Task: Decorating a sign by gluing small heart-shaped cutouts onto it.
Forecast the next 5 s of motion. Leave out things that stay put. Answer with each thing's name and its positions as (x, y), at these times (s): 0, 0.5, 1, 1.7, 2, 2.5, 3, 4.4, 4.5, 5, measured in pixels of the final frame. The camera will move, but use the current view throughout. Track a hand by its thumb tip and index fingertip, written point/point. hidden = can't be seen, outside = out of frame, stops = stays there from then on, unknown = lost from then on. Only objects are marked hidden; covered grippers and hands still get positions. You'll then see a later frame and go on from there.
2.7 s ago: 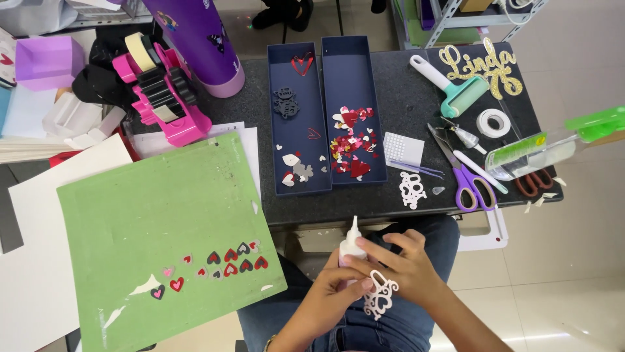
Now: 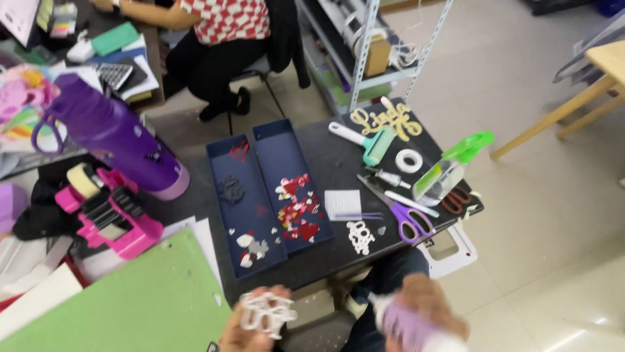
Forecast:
white glue bottle with lilac label: (415, 328) outside outside (433, 342) (434, 341) (432, 341) (430, 338) (410, 314) (408, 312) (397, 310)
white and red 'I love you' cutout: (267, 313) hidden hidden outside outside outside outside outside outside outside

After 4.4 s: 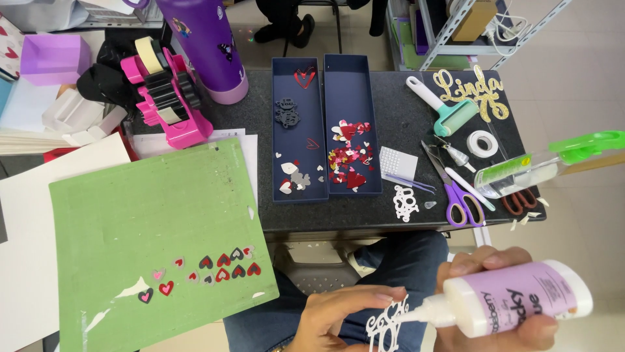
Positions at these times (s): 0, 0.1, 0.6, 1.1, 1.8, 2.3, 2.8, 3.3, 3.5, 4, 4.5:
white glue bottle with lilac label: (508, 297) (504, 295) (488, 288) (515, 329) (511, 334) (510, 336) (503, 339) (492, 345) (492, 344) (490, 342) (494, 349)
white and red 'I love you' cutout: (388, 325) (388, 327) (390, 329) (386, 326) (381, 321) (384, 323) (384, 324) (378, 323) stops
left hand: (377, 350)/(390, 299) outside/(391, 302) outside/(394, 304) (375, 351)/(388, 301) (384, 344)/(384, 292) (382, 344)/(387, 295) (385, 346)/(389, 297) (384, 350)/(382, 293) (383, 349)/(380, 292) (384, 350)/(377, 294) (388, 350)/(381, 298)
right hand: (551, 325)/(490, 267) (546, 315)/(486, 262) (528, 305)/(465, 261) (518, 344)/(510, 292) outside/(521, 307) outside/(525, 312) outside/(523, 323) outside/(515, 332) outside/(516, 333) outside/(516, 328) outside/(520, 339)

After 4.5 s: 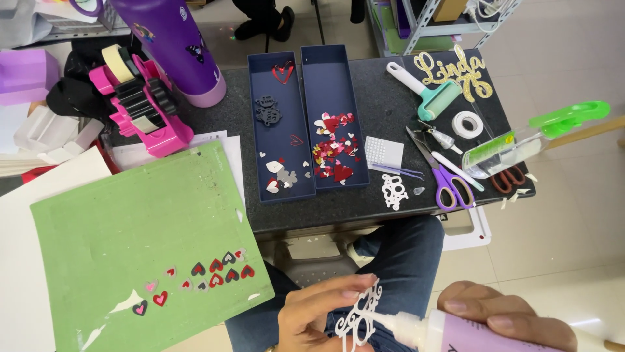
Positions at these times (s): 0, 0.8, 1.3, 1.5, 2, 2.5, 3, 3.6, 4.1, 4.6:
white glue bottle with lilac label: (474, 335) (485, 330) (485, 330) (484, 331) (486, 332) (491, 329) (495, 328) (479, 334) stops
white and red 'I love you' cutout: (358, 318) (362, 322) (361, 322) (360, 320) (357, 321) (360, 323) (355, 323) (349, 320) stops
left hand: (367, 347)/(360, 294) (370, 346)/(362, 297) (370, 348)/(362, 298) (369, 347)/(359, 297) (363, 347)/(356, 299) (353, 343)/(358, 301) (352, 343)/(354, 299) (359, 350)/(347, 298) (353, 345)/(340, 299) (353, 345)/(344, 300)
right hand: outside/(499, 323) (516, 351)/(507, 309) outside/(508, 310) outside/(507, 312) outside/(506, 313) outside/(514, 309) outside/(516, 302) outside/(500, 314) outside/(502, 306) outside/(506, 315)

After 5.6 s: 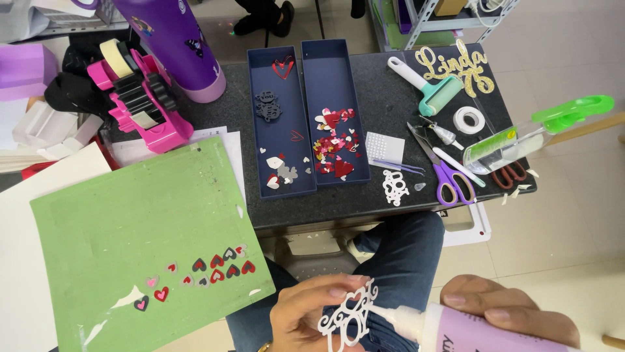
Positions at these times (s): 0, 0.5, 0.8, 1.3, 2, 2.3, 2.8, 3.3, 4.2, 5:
white glue bottle with lilac label: (474, 332) (474, 334) (471, 334) (461, 335) (444, 342) (440, 345) (549, 322) (581, 307) (535, 302) (464, 325)
white and red 'I love you' cutout: (349, 314) (350, 316) (350, 317) (352, 314) (353, 312) (353, 311) (342, 305) (328, 300) (362, 295) (369, 305)
left hand: (357, 349)/(345, 292) (359, 347)/(347, 292) (359, 347)/(348, 293) (360, 347)/(352, 291) (365, 347)/(353, 288) (355, 338)/(351, 286) (349, 344)/(335, 281) (339, 335)/(320, 276) (375, 318)/(367, 264) (378, 341)/(374, 283)
right hand: outside/(497, 315) outside/(500, 315) outside/(498, 319) outside/(491, 320) outside/(482, 335) outside/(487, 339) (598, 342)/(536, 287) outside/(597, 263) (544, 310)/(549, 268) (526, 351)/(508, 312)

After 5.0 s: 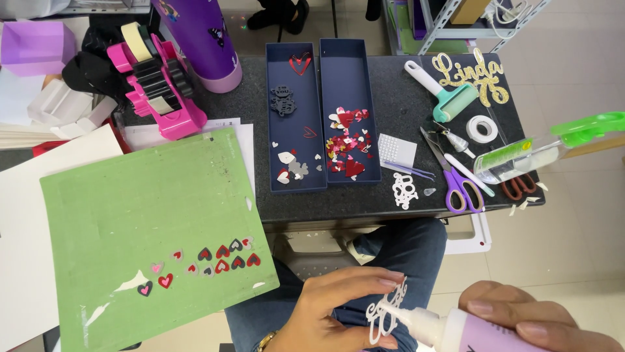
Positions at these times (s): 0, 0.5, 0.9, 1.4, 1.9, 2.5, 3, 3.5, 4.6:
white glue bottle with lilac label: (478, 334) (467, 341) (474, 337) (469, 342) (463, 340) (444, 348) (444, 348) (463, 346) (473, 345)
white and red 'I love you' cutout: (387, 308) (388, 310) (387, 310) (385, 308) (384, 305) (382, 304) (379, 302) (378, 303) (369, 302)
left hand: (396, 344)/(393, 286) (397, 342)/(397, 287) (395, 341)/(397, 288) (397, 343)/(392, 286) (395, 341)/(390, 284) (391, 331)/(389, 282) (392, 330)/(385, 280) (384, 327)/(383, 280) (380, 334)/(370, 280)
right hand: outside/(525, 324) outside/(511, 338) (530, 341)/(495, 310) outside/(532, 339) outside/(517, 334) outside/(469, 327) outside/(464, 327) outside/(513, 341) outside/(506, 334)

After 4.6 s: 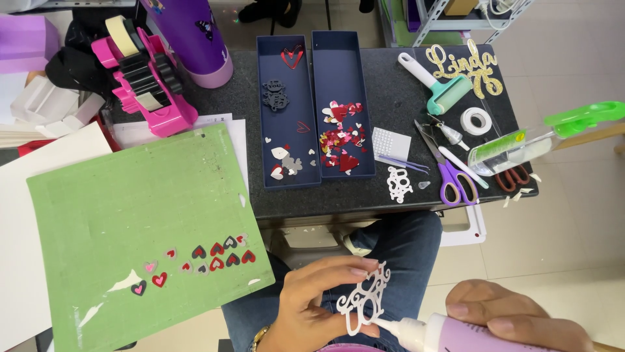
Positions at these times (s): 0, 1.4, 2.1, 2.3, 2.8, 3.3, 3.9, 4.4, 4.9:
white glue bottle with lilac label: (467, 338) (477, 337) (465, 337) (460, 339) (489, 332) (441, 219) (516, 181) (434, 129) (412, 70)
white and red 'I love you' cutout: (363, 298) (357, 304) (354, 300) (351, 298) (345, 294) (345, 257) (316, 272) (288, 263) hidden
left hand: (374, 329)/(363, 275) (371, 339)/(358, 277) (366, 338)/(354, 274) (364, 337)/(350, 273) (358, 333)/(344, 268) (336, 261)/(334, 234) (326, 286)/(306, 238) (293, 280)/(271, 233) unknown
right hand: outside/(500, 326) outside/(506, 323) outside/(500, 328) outside/(496, 330) outside/(513, 313) (418, 229)/(438, 201) (513, 179)/(525, 156) (424, 140)/(439, 118) (390, 97)/(389, 89)

